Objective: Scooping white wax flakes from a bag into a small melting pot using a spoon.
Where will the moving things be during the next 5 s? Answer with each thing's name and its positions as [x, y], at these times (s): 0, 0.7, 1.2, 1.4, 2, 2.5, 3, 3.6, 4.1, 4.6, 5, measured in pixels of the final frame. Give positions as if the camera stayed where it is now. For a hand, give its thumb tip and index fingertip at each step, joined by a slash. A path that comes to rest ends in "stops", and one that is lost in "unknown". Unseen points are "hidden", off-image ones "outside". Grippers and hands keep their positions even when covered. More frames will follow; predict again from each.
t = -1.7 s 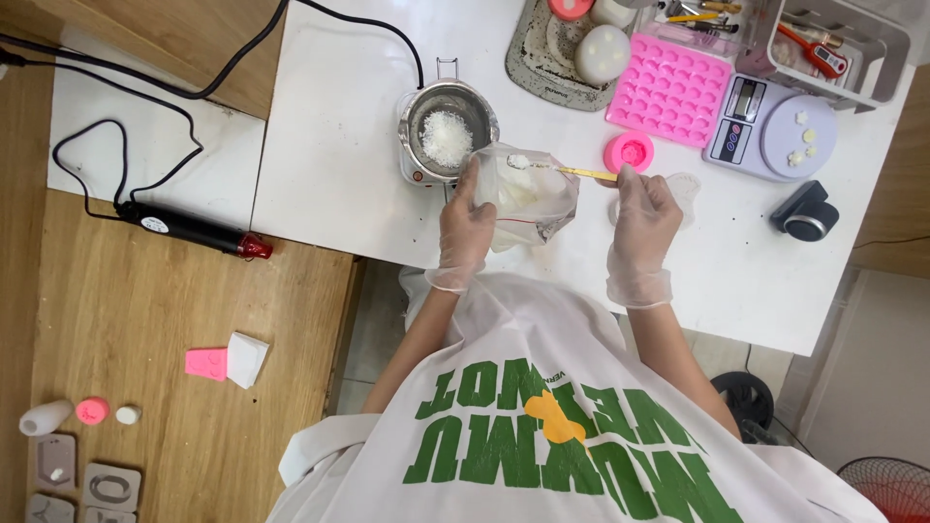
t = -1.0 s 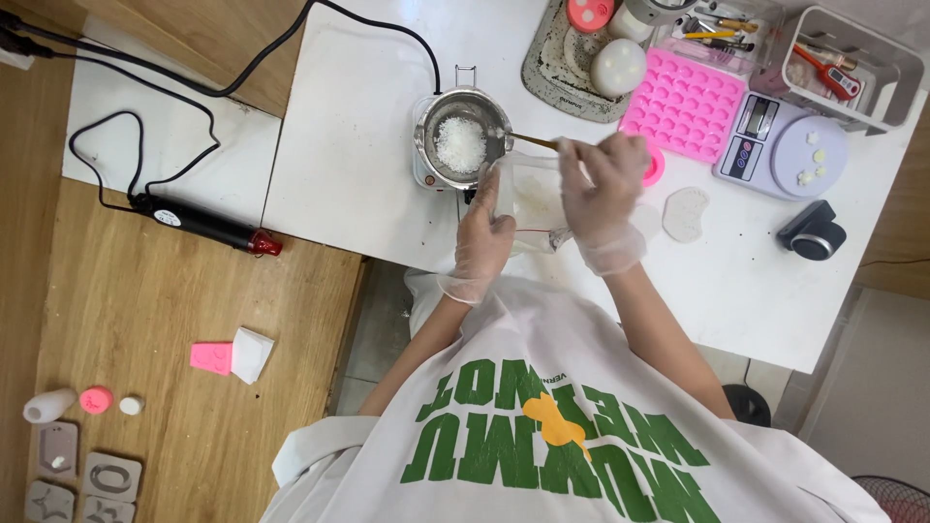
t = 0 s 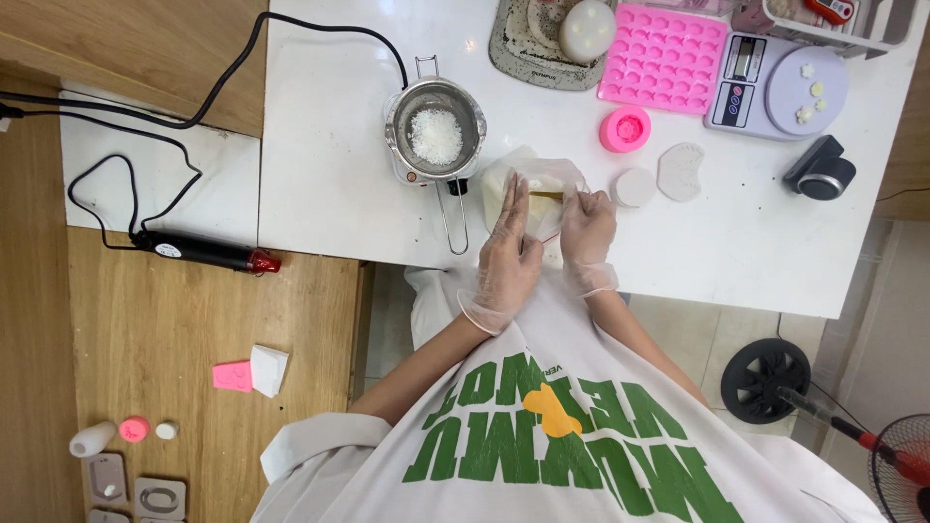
gold spoon: [546, 193] [561, 170] [489, 105] [505, 133] [544, 202] [542, 191] [558, 186] [493, 126] [545, 150] [527, 180] [534, 181]
clear plastic bag of wax flakes: [532, 195] [518, 182] [504, 178] [495, 188] [531, 191] [529, 191] [523, 188] [504, 189] [522, 189] [527, 192] [519, 196]
left hand: [531, 244]/[527, 178] [474, 199]/[460, 145] [474, 195]/[462, 147] [477, 195]/[465, 147] [511, 234]/[497, 167] [515, 232]/[504, 164] [495, 216]/[474, 153] [474, 211]/[458, 157] [494, 217]/[477, 157] [508, 226]/[509, 158] [489, 230]/[484, 165]
right hand: [568, 196]/[569, 201] [616, 164]/[605, 179] [517, 89]/[515, 111] [475, 131]/[483, 136] [565, 201]/[566, 209] [578, 193]/[572, 200] [612, 178]/[602, 198] [534, 114]/[528, 133] [596, 143]/[598, 168] [535, 159]/[550, 167] [543, 170]/[553, 177]

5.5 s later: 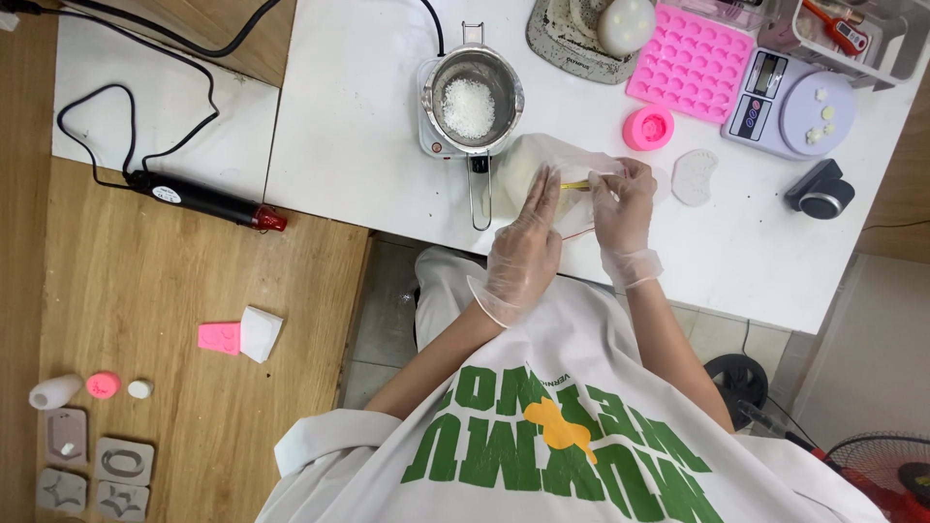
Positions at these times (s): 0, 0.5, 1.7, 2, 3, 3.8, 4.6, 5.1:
gold spoon: [571, 185] [599, 172] [542, 65] [559, 79] [552, 163] [586, 108] [600, 105] [527, 170]
clear plastic bag of wax flakes: [557, 180] [561, 177] [555, 172] [559, 171] [550, 181] [548, 173] [550, 170] [535, 173]
left hand: [546, 235]/[559, 171] [547, 216]/[539, 153] [526, 213]/[509, 159] [529, 215]/[515, 160] [546, 219]/[538, 161] [522, 210]/[503, 152] [523, 211]/[502, 153] [535, 216]/[522, 157]
right hand: [591, 180]/[592, 187] [643, 162]/[634, 172] [575, 47]/[575, 58] [591, 61]/[594, 83] [580, 151]/[592, 163] [642, 71]/[643, 95] [654, 80]/[650, 104] [541, 163]/[546, 167]

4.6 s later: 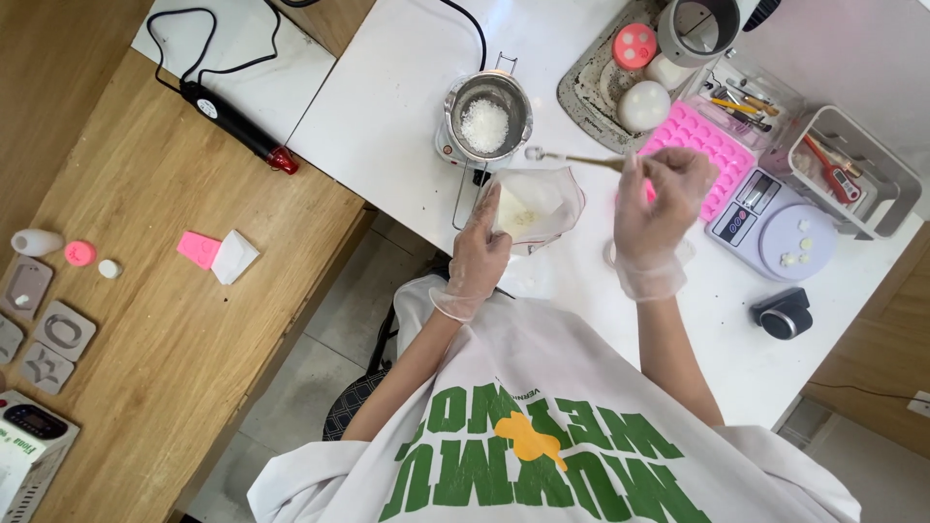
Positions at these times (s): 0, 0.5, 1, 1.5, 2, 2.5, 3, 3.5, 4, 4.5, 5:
gold spoon: [586, 160] [519, 212] [548, 207] [564, 186] [512, 112] [578, 182] [529, 219] [540, 219] [565, 199] [574, 161] [499, 113]
left hand: [502, 236]/[499, 181] [511, 244]/[514, 188] [504, 241]/[507, 184] [489, 227]/[486, 174] [492, 230]/[489, 181] [492, 231]/[488, 174] [520, 247]/[527, 192] [528, 250]/[538, 198] [512, 233]/[514, 179] [492, 210]/[488, 160] [501, 214]/[497, 164]
right hand: [632, 152]/[625, 171] [532, 209]/[536, 215] [581, 204]/[574, 212] [610, 177]/[601, 192] [523, 97]/[535, 110] [618, 178]/[616, 200] [541, 219]/[544, 222] [556, 214]/[556, 223] [604, 198]/[593, 206] [621, 156]/[609, 169] [508, 118]/[517, 126]

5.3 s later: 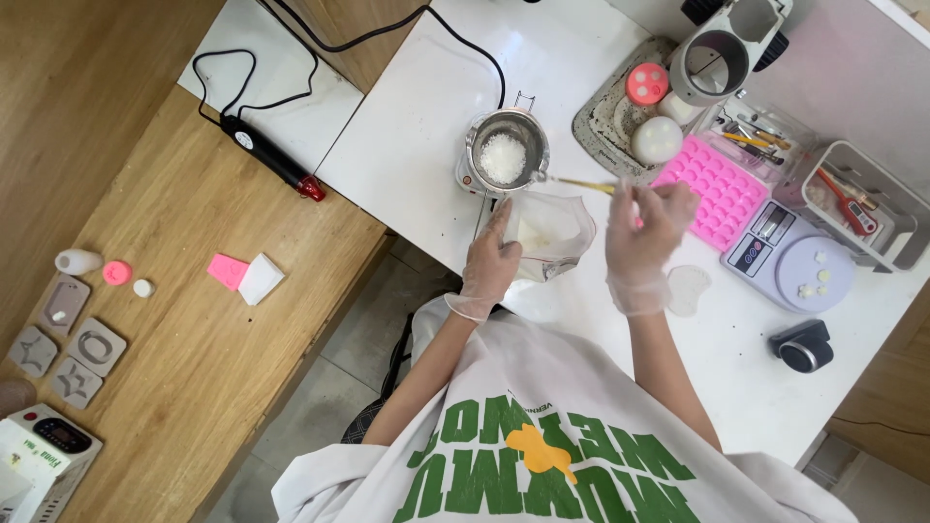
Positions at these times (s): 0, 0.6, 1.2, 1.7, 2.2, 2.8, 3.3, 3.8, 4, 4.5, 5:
gold spoon: [583, 183] [546, 238] [570, 229] [582, 193] [514, 142] [568, 238] [541, 241] [569, 234] [569, 230] [575, 182] [525, 146]
left hand: [515, 244]/[512, 195] [540, 269]/[546, 216] [524, 256]/[523, 204] [506, 223]/[504, 180] [510, 225]/[508, 182] [522, 257]/[516, 200] [537, 272]/[536, 215] [528, 262]/[528, 209] [518, 254]/[518, 202] [503, 230]/[502, 189] [511, 233]/[508, 191]
right hand: [625, 177]/[620, 199] [553, 235]/[556, 241] [601, 224]/[593, 233] [626, 188]/[620, 207] [520, 137]/[531, 145] [592, 232]/[595, 244] [548, 236]/[552, 244] [595, 231]/[593, 242] [605, 226]/[601, 241] [621, 176]/[611, 191] [538, 145]/[548, 164]

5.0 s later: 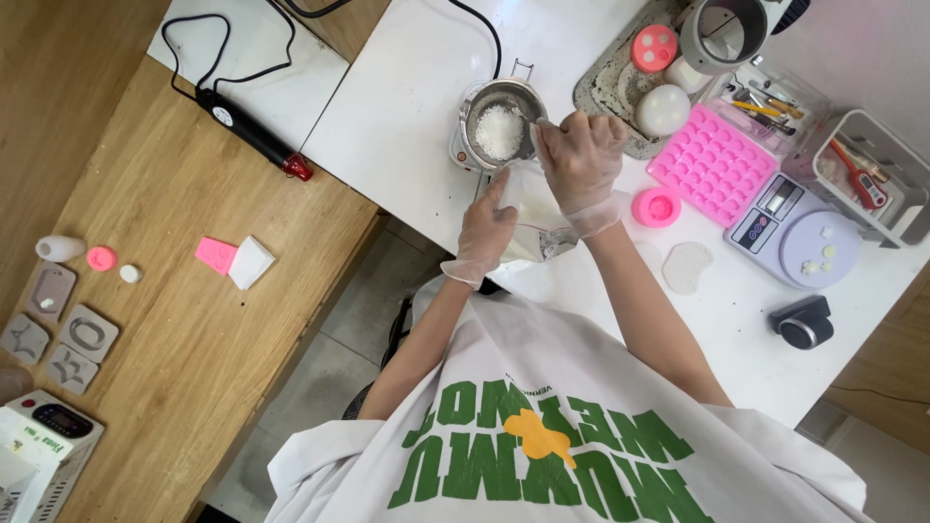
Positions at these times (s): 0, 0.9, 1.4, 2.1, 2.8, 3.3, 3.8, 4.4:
gold spoon: [526, 119] [543, 220] [559, 217] [582, 170] [564, 140] [553, 218] [546, 217] [571, 207]
left hand: [512, 212]/[508, 167] [541, 256]/[546, 200] [528, 253]/[529, 195] [500, 215]/[496, 168] [507, 216]/[500, 168] [533, 248]/[527, 185] [545, 252]/[546, 194] [522, 237]/[527, 177]
right hand: [539, 118]/[550, 138] [554, 219]/[558, 225] [584, 213]/[582, 221] [627, 163]/[623, 185] [590, 129]/[592, 143] [570, 213]/[573, 219] [561, 211]/[561, 220] [606, 208]/[599, 217]

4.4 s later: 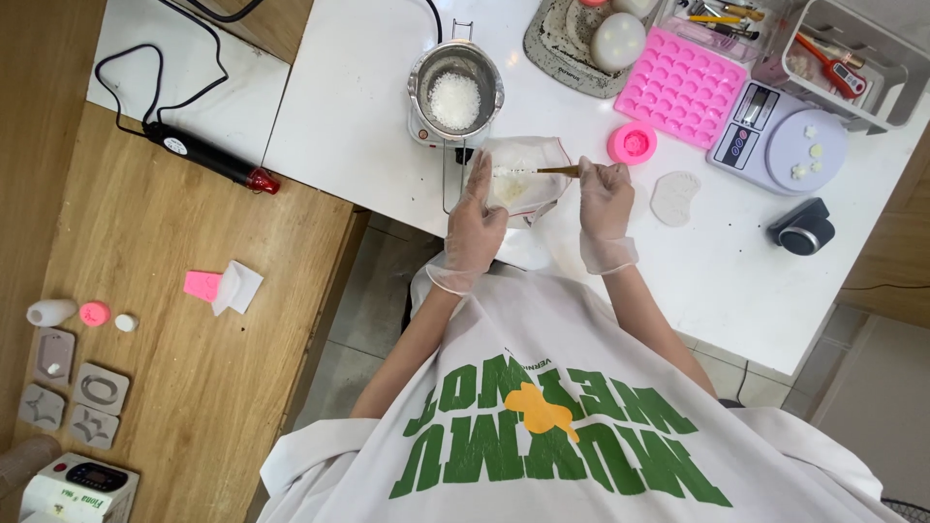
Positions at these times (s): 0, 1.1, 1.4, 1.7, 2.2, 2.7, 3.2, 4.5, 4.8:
gold spoon: [545, 170] [494, 83] [548, 124] [536, 182] [517, 190] [531, 179] [539, 150] [509, 190] [517, 185]
clear plastic bag of wax flakes: [522, 179] [508, 180] [514, 174] [520, 177] [511, 187] [515, 183] [500, 181] stops
left hand: [496, 211]/[490, 148] [479, 198]/[470, 146] [480, 193]/[469, 142] [491, 213]/[476, 153] [517, 231]/[510, 169] [496, 226]/[483, 161] [467, 187]/[453, 138] [506, 223]/[488, 159] [509, 226]/[498, 162]
right hand: [581, 165]/[575, 176] [506, 80]/[514, 85] [583, 115]/[580, 131] [550, 182]/[555, 186] [526, 186]/[529, 192] [566, 170]/[564, 187] [583, 133]/[584, 153] [522, 186]/[527, 191] [526, 178]/[534, 185]

